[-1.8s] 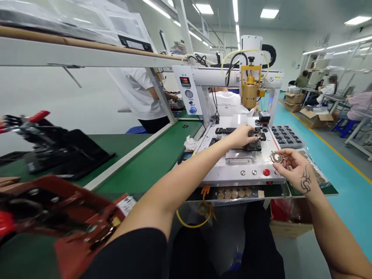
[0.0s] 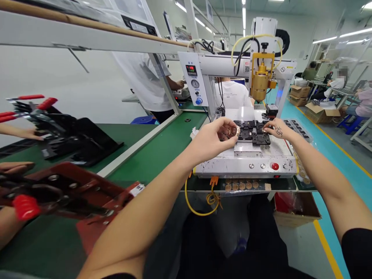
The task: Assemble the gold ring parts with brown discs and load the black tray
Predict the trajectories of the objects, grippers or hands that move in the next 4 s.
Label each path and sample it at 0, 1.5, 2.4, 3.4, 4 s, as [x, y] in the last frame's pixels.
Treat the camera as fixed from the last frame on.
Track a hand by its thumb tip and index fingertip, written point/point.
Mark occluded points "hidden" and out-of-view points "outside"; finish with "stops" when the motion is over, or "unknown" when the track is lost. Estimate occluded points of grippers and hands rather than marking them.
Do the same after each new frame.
gold ring part: [234, 132] [249, 202] [250, 192] [238, 204] [240, 207]
gold ring part: [264, 129] [260, 122] stops
brown disc: hidden hidden [272, 195] [251, 204] [240, 207]
left hand: [235, 140]/[235, 132] [249, 210]/[252, 202] [251, 199]/[253, 189] [235, 205]/[241, 196] [238, 208]/[245, 198]
right hand: [264, 128]/[265, 129] [257, 194]/[253, 188] [271, 194]/[269, 192] [252, 199]/[258, 208] [243, 204]/[248, 211]

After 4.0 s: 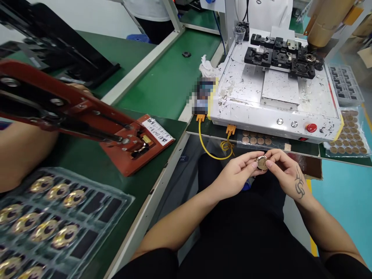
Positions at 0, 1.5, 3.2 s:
gold ring part: [262, 163] [253, 157] [148, 140]
brown disc: [262, 163] [253, 155] [157, 136]
left hand: [263, 164]/[268, 154] [254, 163]/[254, 157] outside
right hand: [267, 161]/[269, 167] [255, 159]/[253, 156] [156, 145]/[156, 131]

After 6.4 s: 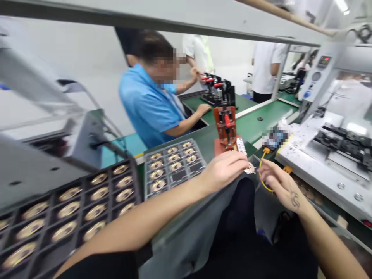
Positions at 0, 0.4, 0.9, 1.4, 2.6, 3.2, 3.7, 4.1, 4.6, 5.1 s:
gold ring part: hidden outside outside hidden [346, 139] [322, 161] [308, 205] [304, 206] [305, 205] [316, 204]
gold ring part: [249, 168] [308, 176] outside outside outside outside stops
left hand: [244, 167]/[248, 168] [299, 178]/[313, 180] outside outside [345, 149]/[343, 140] [322, 169]/[325, 160] [306, 211]/[313, 207] [302, 213]/[309, 209] [301, 212]/[307, 209] [315, 209]/[321, 204]
right hand: [266, 177]/[261, 164] [296, 183]/[298, 170] outside outside outside outside [343, 211]/[338, 209] [314, 207]/[312, 201] [314, 213]/[308, 208] [347, 228]/[344, 221]

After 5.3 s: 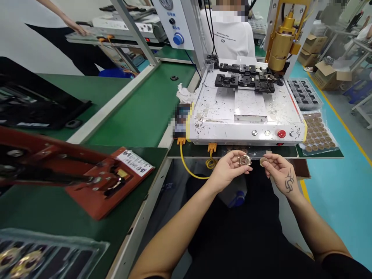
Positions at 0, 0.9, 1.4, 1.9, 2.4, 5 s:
gold ring part: [245, 160] [239, 172] [241, 174] [242, 173] [235, 168] [112, 174]
brown disc: [263, 161] [248, 172] [241, 174] [242, 173] [236, 167] hidden
left hand: [250, 168]/[245, 157] [237, 172]/[242, 164] [238, 174]/[244, 165] [242, 177]/[245, 166] [233, 174]/[228, 158] unknown
right hand: [263, 161]/[263, 158] [251, 169]/[254, 174] [246, 170]/[249, 176] [245, 172]/[250, 177] [237, 170]/[239, 171] [118, 177]/[120, 169]

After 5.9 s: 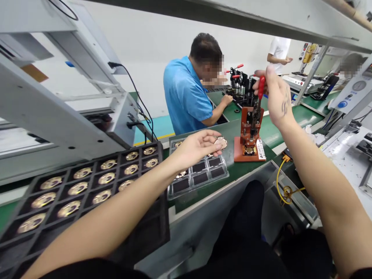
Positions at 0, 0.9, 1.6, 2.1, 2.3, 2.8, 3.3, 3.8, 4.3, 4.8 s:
gold ring part: [220, 143] [253, 170] [245, 184] [65, 226] [72, 241] [101, 223] [101, 223] hidden hidden hidden
gold ring part: [181, 174] [181, 174] [181, 174] [181, 174] [181, 174] [182, 174] [263, 177] [349, 201] outside outside
brown disc: [220, 143] [253, 168] [247, 176] hidden hidden hidden hidden hidden hidden hidden
red-handled toggle press lever: [261, 87] [260, 123] stops
left hand: [227, 145]/[221, 137] [256, 172]/[249, 165] [248, 177]/[242, 170] [93, 214]/[94, 215] [101, 223]/[99, 224] [178, 173]/[172, 177] [259, 176]/[261, 179] [341, 200]/[331, 205] outside outside
right hand: [269, 74]/[254, 82] [256, 168]/[251, 166] [259, 179]/[252, 176] [262, 190]/[258, 187] [264, 191]/[261, 188] [275, 195]/[271, 191] [288, 192]/[281, 179] [332, 203]/[333, 190] outside outside

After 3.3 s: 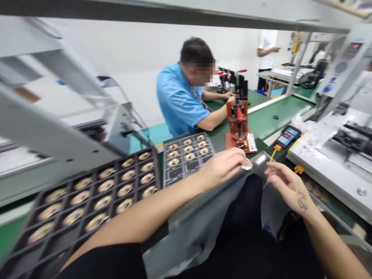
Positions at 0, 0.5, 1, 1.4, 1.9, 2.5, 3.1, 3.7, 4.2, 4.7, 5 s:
gold ring part: hidden outside outside outside outside outside [322, 188] [310, 206] [310, 205] [323, 203] [321, 204]
gold ring part: [246, 164] [329, 176] outside outside outside outside outside stops
brown disc: hidden hidden hidden hidden hidden hidden hidden hidden [319, 221] [349, 220] [338, 215]
left hand: [242, 164]/[244, 167] [318, 177]/[312, 183] outside outside unknown
right hand: [270, 176]/[266, 165] [311, 180]/[314, 169] outside outside outside outside outside [322, 204]/[318, 199] [323, 222]/[318, 221] [349, 218]/[349, 218] [343, 215]/[342, 219]

